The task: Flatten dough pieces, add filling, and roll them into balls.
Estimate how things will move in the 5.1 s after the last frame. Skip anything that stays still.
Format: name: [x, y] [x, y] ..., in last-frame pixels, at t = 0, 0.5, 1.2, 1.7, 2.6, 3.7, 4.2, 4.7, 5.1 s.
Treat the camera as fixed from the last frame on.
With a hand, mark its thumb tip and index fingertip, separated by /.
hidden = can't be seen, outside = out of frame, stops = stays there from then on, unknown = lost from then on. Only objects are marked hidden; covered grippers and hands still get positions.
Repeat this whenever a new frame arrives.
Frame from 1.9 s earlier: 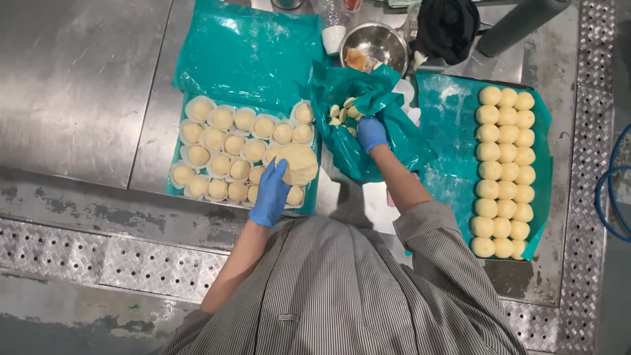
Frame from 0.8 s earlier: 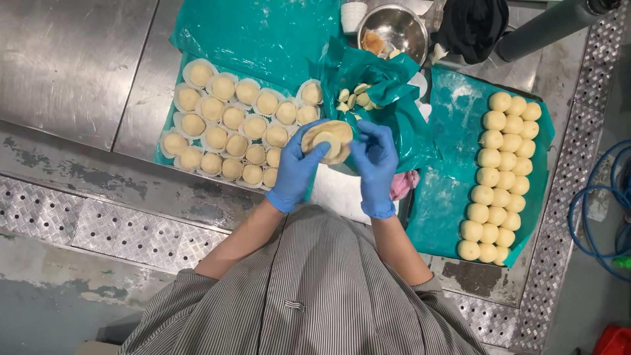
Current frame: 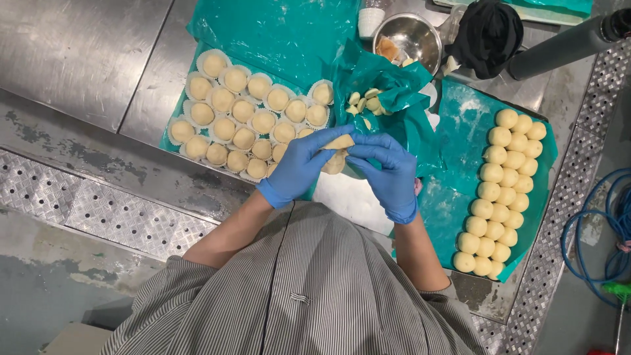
pale dough piece: [335, 151] [336, 149] [346, 138] [356, 148] [336, 160] [327, 158] [326, 133] [319, 133] [326, 129]
left hand: [334, 151]/[347, 129] [333, 148]/[344, 130] [336, 141]/[331, 129] [348, 157]/[359, 134] [326, 134]/[341, 109] [337, 137]/[337, 125] [315, 113]/[338, 118] [300, 116]/[316, 112] [314, 116]/[322, 105]
right hand: [349, 162]/[352, 147] [347, 160]/[348, 147] [358, 149]/[372, 121] [362, 149]/[371, 132] [337, 167]/[343, 134] [333, 164]/[327, 144] [328, 154]/[327, 140] [325, 153]/[317, 132] [328, 176]/[324, 144]

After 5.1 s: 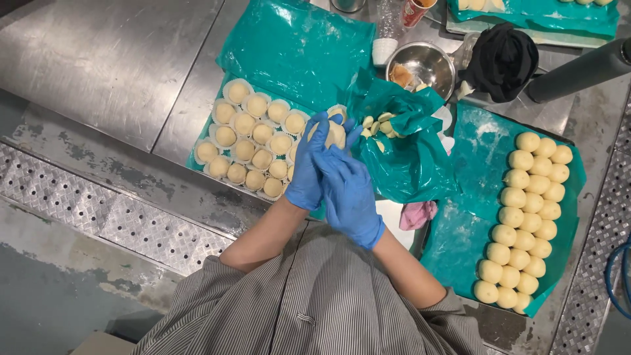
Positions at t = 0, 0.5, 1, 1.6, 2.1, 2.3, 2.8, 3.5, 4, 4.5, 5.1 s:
pale dough piece: [329, 136] [362, 164] [380, 192] [447, 221] [436, 179] [388, 152] [337, 146] [291, 117] [316, 90] stops
pale dough piece: [527, 142] [527, 142] [527, 142] [527, 142] [527, 142] [527, 142] [527, 142] [527, 142] [491, 162] [515, 158] [390, 214]
white fluted paper liner: hidden hidden hidden hidden [398, 155] [365, 152] [338, 147] [294, 114] [315, 90] stops
left hand: [319, 124]/[327, 115] [371, 162]/[378, 149] [370, 148]/[414, 149] [405, 124]/[404, 125] [388, 149]/[377, 145] [361, 148]/[356, 146] [336, 150]/[338, 135] [297, 108]/[296, 99] [268, 128]/[269, 114] [260, 151]/[259, 135] [372, 207]/[380, 199]
right hand: [330, 180]/[326, 149] [396, 159]/[400, 124] [362, 185]/[371, 163] [468, 227]/[460, 206] [448, 185]/[466, 160] [380, 164]/[405, 140] [334, 155]/[346, 128] [449, 182]/[462, 171] [483, 159]/[504, 161] [504, 152]/[519, 156] [376, 218]/[394, 210]

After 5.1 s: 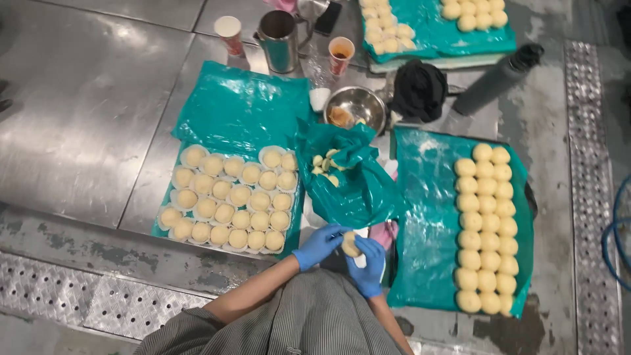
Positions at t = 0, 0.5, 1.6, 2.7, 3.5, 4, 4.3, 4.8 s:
pale dough piece: [351, 245] [339, 233] [343, 218] [340, 227] [335, 240] [324, 214] [281, 155] [308, 147]
left hand: [341, 240]/[347, 230] [331, 240]/[339, 226] [325, 235]/[338, 215] [340, 234]/[347, 214] [342, 238]/[339, 232] [321, 223]/[323, 213] [276, 159]/[281, 158] [299, 155]/[302, 145]
right hand: [346, 250]/[357, 239] [340, 247]/[345, 229] [342, 249]/[347, 223] [354, 231]/[354, 220] [344, 170]/[337, 163] [327, 145]/[324, 136] [332, 144]/[331, 141] [315, 157]/[317, 147]

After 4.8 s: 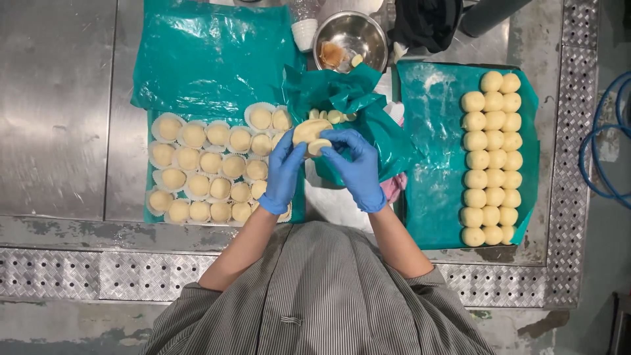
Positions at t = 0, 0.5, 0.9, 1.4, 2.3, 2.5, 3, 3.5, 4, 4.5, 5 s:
pale dough piece: [313, 135] [320, 155] [322, 174] [323, 171] [339, 160] [343, 167] [346, 171] [334, 188] [320, 193] [318, 180] [320, 160]
small pale yellow filling disc: [319, 147] [320, 160] [324, 175] hidden hidden hidden hidden hidden hidden hidden hidden
left hand: [302, 145]/[302, 129] [318, 162]/[313, 140] [319, 175]/[322, 150] [317, 172]/[318, 138] [332, 163]/[332, 151] [337, 173]/[341, 155] [344, 183]/[348, 153] [336, 187]/[346, 157] [316, 158]/[339, 168] [311, 148]/[328, 157] [302, 145]/[316, 135]
right hand: [324, 150]/[325, 137] [335, 170]/[338, 148] [338, 187]/[342, 173] [336, 184]/[339, 165] [343, 176]/[343, 166] [348, 177]/[352, 162] [349, 181]/[355, 174] [334, 190]/[337, 171] [329, 203]/[316, 186] [323, 188]/[314, 170] [322, 190]/[326, 165]

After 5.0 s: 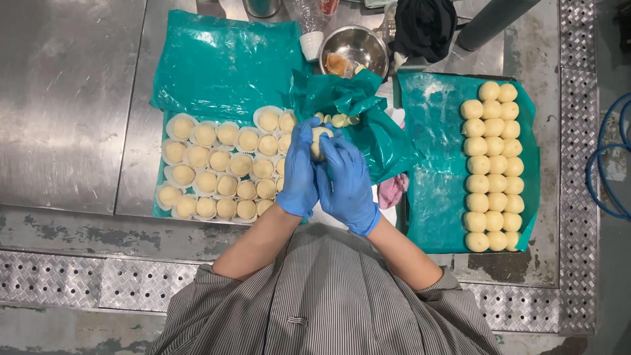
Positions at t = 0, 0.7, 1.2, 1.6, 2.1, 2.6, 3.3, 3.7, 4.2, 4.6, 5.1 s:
pale dough piece: [320, 142] [336, 155] [355, 172] [426, 145] [438, 135] [332, 133] [297, 147] [298, 136] [292, 130] [234, 118] [247, 97]
white fluted paper liner: hidden hidden hidden hidden [381, 105] [320, 134] [294, 140] [294, 135] [293, 130] [233, 117] [246, 96]
left hand: [304, 130]/[317, 121] [324, 144]/[338, 136] [332, 125]/[371, 113] [398, 115]/[388, 107] [370, 91]/[366, 87] [307, 128]/[305, 124] [278, 139]/[278, 136] [281, 132]/[280, 129] [297, 135]/[282, 121] [234, 110]/[229, 104] [286, 115]/[283, 103]
right hand: [322, 168]/[326, 140] [338, 175]/[335, 165] [334, 182]/[336, 160] [452, 146]/[434, 128] [455, 139]/[446, 120] [323, 149]/[338, 120] [291, 160]/[308, 136] [292, 154]/[308, 130] [295, 144]/[296, 116] [302, 146]/[310, 107] [446, 110]/[457, 95]

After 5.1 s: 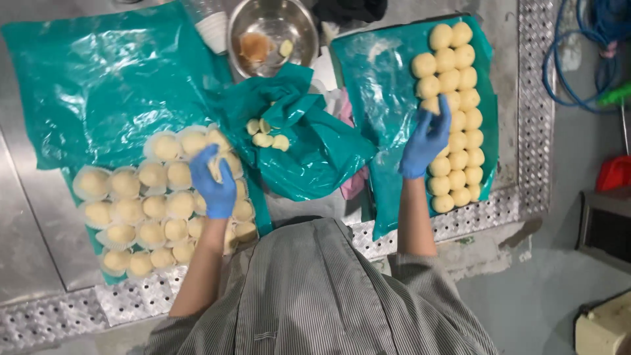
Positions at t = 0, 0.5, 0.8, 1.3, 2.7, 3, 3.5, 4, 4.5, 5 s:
pale dough piece: [424, 65] [419, 78] [426, 88] [305, 215] [300, 201] [302, 203] [301, 199] [303, 201] [233, 206] [254, 218]
small pale yellow filling disc: hidden hidden hidden hidden hidden hidden hidden hidden [279, 125] [270, 229]
left hand: [224, 159]/[215, 148] [289, 186]/[294, 178] [290, 194]/[296, 187] [299, 215]/[301, 206] [293, 232]/[299, 209] [295, 232]/[296, 212] [301, 193]/[296, 188] [307, 196]/[301, 196] [228, 212]/[228, 192] [250, 223]/[250, 195]
right hand: [408, 117]/[418, 99] [413, 82]/[425, 60] [420, 88]/[429, 81] [311, 224]/[307, 220] [314, 230]/[302, 208] [314, 236]/[302, 214] [323, 210]/[318, 197] [272, 117]/[266, 110] [271, 132]/[271, 121] [259, 236]/[260, 222]

